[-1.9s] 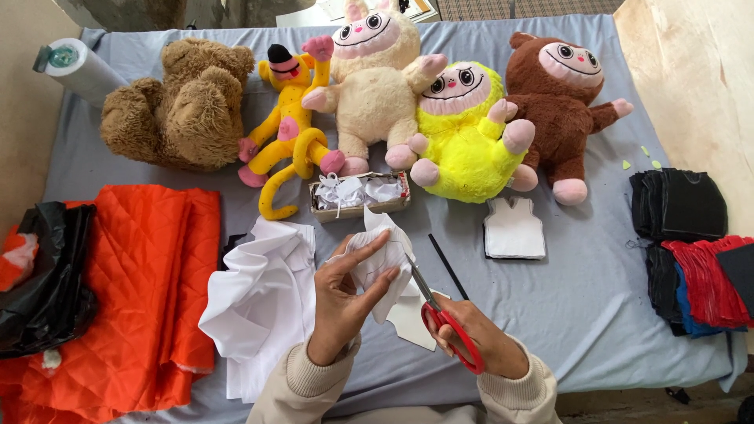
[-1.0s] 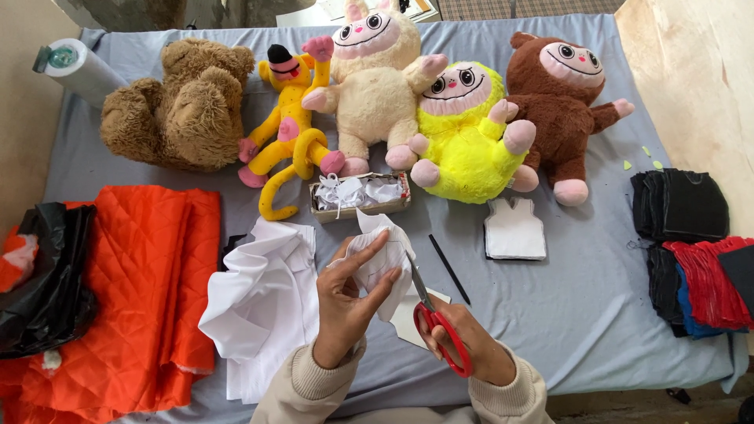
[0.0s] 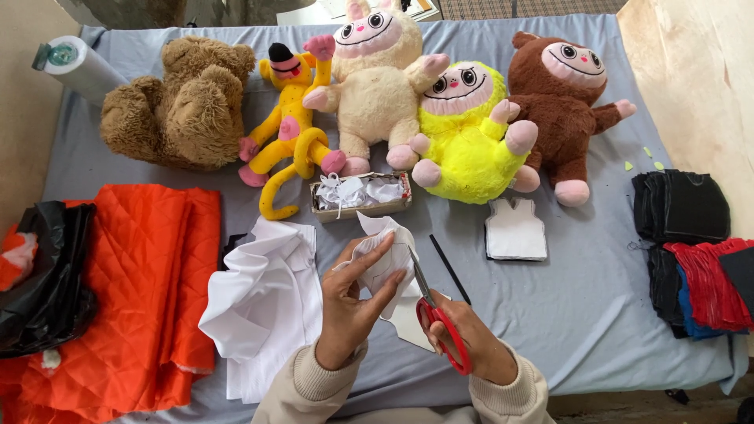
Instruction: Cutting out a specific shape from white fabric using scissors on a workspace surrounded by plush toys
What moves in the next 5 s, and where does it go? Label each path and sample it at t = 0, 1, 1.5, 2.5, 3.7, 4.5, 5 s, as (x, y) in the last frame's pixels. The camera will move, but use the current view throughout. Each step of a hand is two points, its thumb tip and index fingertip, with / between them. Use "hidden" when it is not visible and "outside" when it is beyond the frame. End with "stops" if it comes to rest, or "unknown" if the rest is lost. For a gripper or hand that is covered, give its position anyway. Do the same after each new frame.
red-handled scissors: (434, 310) (434, 309) (433, 307) (447, 278) (463, 257) (458, 258) (441, 308)
small white ribbed fabric piece: (385, 259) (388, 261) (388, 260) (395, 302) (394, 279) (395, 270) (386, 255)
left hand: (405, 273)/(391, 236) (407, 274)/(393, 236) (408, 274)/(396, 236) (413, 308)/(422, 255) (394, 278)/(379, 233) (410, 270)/(412, 254) (397, 253)/(394, 232)
right hand: (424, 318)/(408, 312) (423, 318)/(415, 319) (427, 319)/(417, 319) (408, 306)/(423, 295) (422, 275)/(440, 248) (418, 273)/(435, 256) (446, 321)/(432, 330)

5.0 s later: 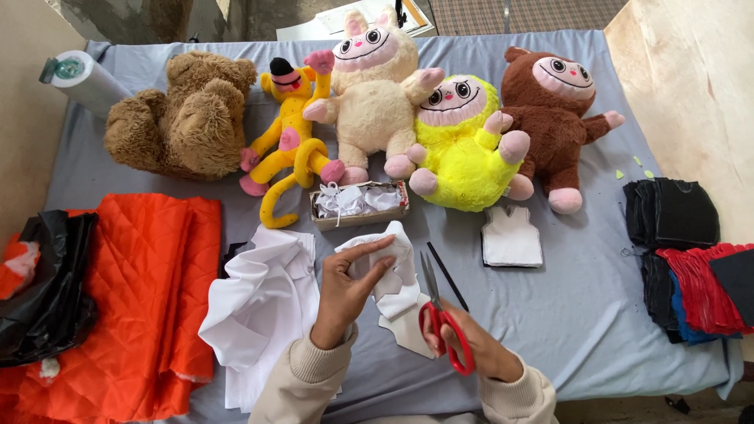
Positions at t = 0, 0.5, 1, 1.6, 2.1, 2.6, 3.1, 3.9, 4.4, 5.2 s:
red-handled scissors: (438, 313) (436, 322) (439, 307) (439, 304) (439, 304) (440, 303) (440, 302) (436, 297) (435, 294) (432, 310)
small white ribbed fabric piece: (384, 261) (389, 261) (402, 263) (403, 262) (404, 262) (404, 263) (404, 262) (406, 259) (413, 255) (391, 245)
left hand: (395, 260)/(392, 238) (402, 260)/(398, 237) (411, 267)/(407, 244) (412, 270)/(410, 248) (413, 270)/(409, 247) (414, 269)/(410, 245) (413, 267)/(409, 244) (379, 257)/(360, 241) (383, 263)/(364, 257) (405, 251)/(389, 224)
right hand: (443, 326)/(430, 336) (448, 337)/(428, 352) (447, 320)/(427, 335) (442, 315)/(421, 326) (441, 313)/(414, 322) (442, 313)/(421, 331) (443, 311)/(424, 328) (439, 299)/(423, 313) (440, 299)/(422, 315) (434, 314)/(418, 331)

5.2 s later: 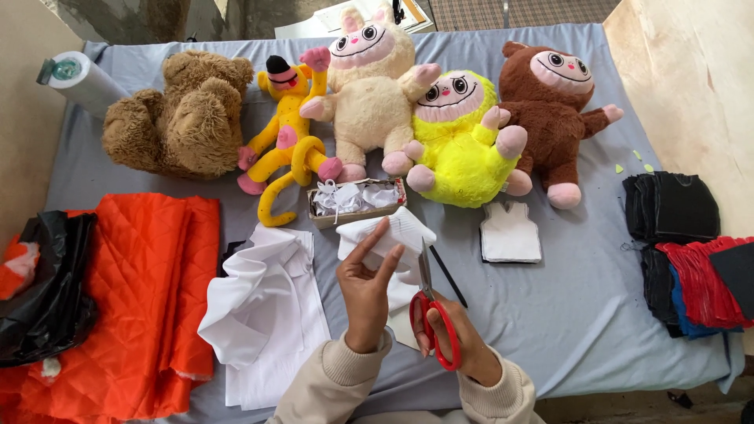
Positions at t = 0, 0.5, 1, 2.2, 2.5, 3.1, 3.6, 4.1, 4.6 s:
left hand: (402, 247)/(386, 221) (407, 258)/(382, 224) (403, 258)/(384, 223) (401, 265)/(398, 227) (402, 265)/(397, 226) (403, 267)/(398, 226) (409, 275)/(406, 232) stops
right hand: (431, 311)/(416, 327) (434, 317)/(415, 331) (432, 321)/(410, 330) (436, 325)/(435, 335) (434, 325)/(442, 336) (439, 331)/(435, 336) (436, 328)/(423, 328) stops

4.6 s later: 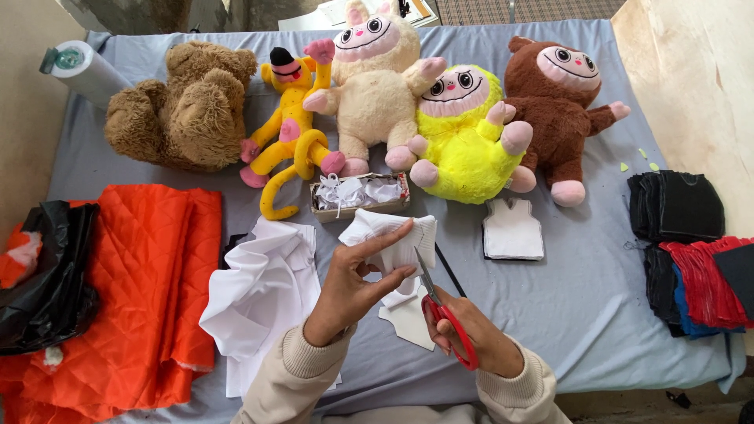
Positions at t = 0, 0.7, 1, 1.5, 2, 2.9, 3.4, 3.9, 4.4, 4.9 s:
left hand: (416, 269)/(411, 225) (418, 269)/(408, 222) (417, 271)/(408, 223) (418, 271)/(410, 227) (419, 272)/(403, 227) (409, 261)/(398, 233) (412, 263)/(392, 231) (418, 271)/(399, 239) stops
right hand: (440, 324)/(424, 325) (437, 319)/(423, 325) (445, 326)/(421, 324) (437, 321)/(410, 319) (435, 318)/(420, 329) stops

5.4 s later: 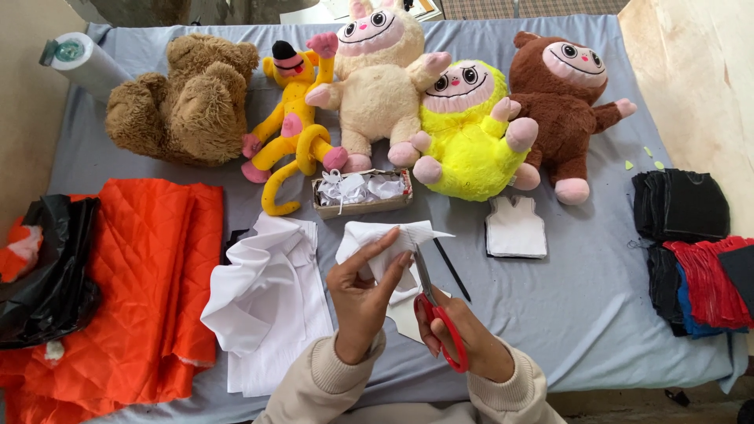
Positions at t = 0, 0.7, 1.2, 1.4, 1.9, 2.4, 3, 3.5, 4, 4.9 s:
red-handled scissors: (432, 306) (437, 298) (436, 299) (435, 298) (435, 296) (434, 296) (435, 291) stops
small white ribbed fabric piece: (386, 249) (395, 251) (391, 248) (392, 246) (392, 242) (391, 239) (395, 247) stops
left hand: (408, 257)/(396, 234) (421, 268)/(409, 238) (417, 266)/(404, 234) (417, 265)/(404, 233) (416, 264)/(404, 232) (416, 264)/(402, 230) (423, 271)/(410, 233) (425, 278)/(410, 236) stops
right hand: (433, 320)/(421, 327) (441, 317)/(428, 323) (438, 317)/(416, 316) (438, 317)/(404, 302) (435, 313)/(414, 314) (433, 310)/(413, 315) (436, 314)/(409, 307) (438, 312)/(405, 306) (440, 314)/(400, 281) (436, 306)/(420, 320)

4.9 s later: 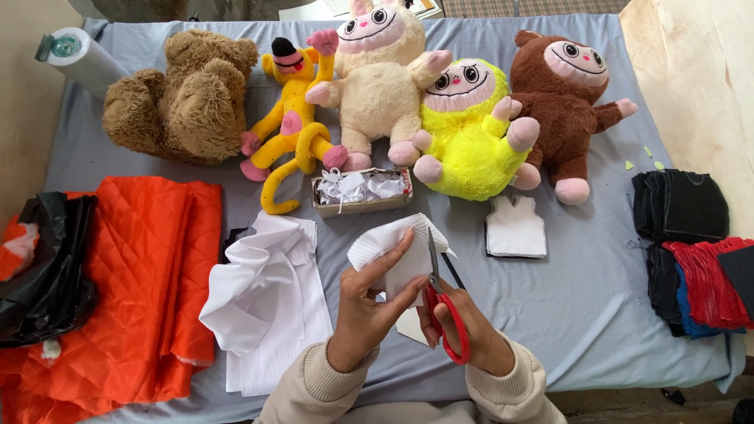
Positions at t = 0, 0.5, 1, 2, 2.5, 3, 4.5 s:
left hand: (427, 281)/(410, 236) (427, 281)/(411, 236) (425, 280)/(410, 233) (432, 292)/(416, 239) (430, 291)/(414, 239) (427, 291)/(412, 238) (400, 262)/(399, 216)
right hand: (438, 306)/(420, 320) (439, 304)/(418, 316) (435, 300)/(413, 307) (443, 304)/(423, 325) (440, 300)/(422, 319) (440, 297)/(428, 327) (434, 288)/(420, 303)

